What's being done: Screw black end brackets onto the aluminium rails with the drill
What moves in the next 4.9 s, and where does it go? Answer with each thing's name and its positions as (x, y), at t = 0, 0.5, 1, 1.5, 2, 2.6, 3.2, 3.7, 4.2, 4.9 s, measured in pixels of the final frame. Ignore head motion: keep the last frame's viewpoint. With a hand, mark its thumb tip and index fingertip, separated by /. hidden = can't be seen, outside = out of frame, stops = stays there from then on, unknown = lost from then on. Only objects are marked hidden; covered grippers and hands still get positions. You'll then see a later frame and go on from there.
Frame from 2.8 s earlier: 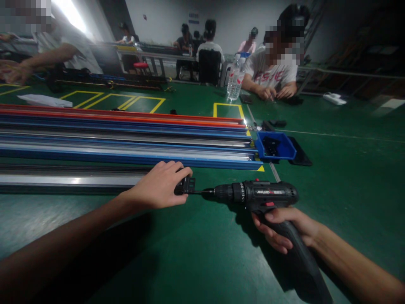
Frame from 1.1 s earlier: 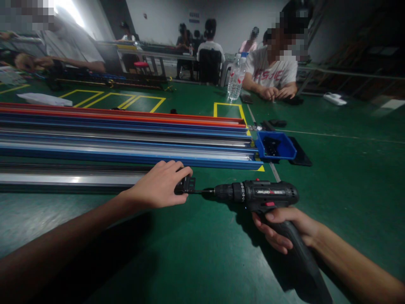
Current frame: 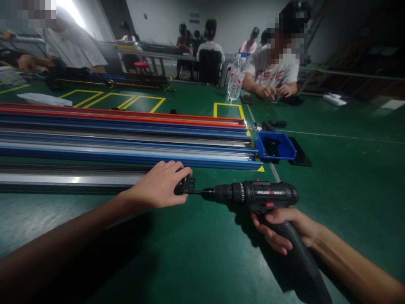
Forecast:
right hand: (268, 219)/(257, 224) (269, 219)/(258, 225) (267, 219)/(259, 225) (267, 218)/(257, 225) (267, 218)/(260, 225) (268, 219)/(256, 224) (267, 216)/(248, 221) (266, 215)/(255, 226) (268, 219)/(260, 226) (268, 219)/(256, 225)

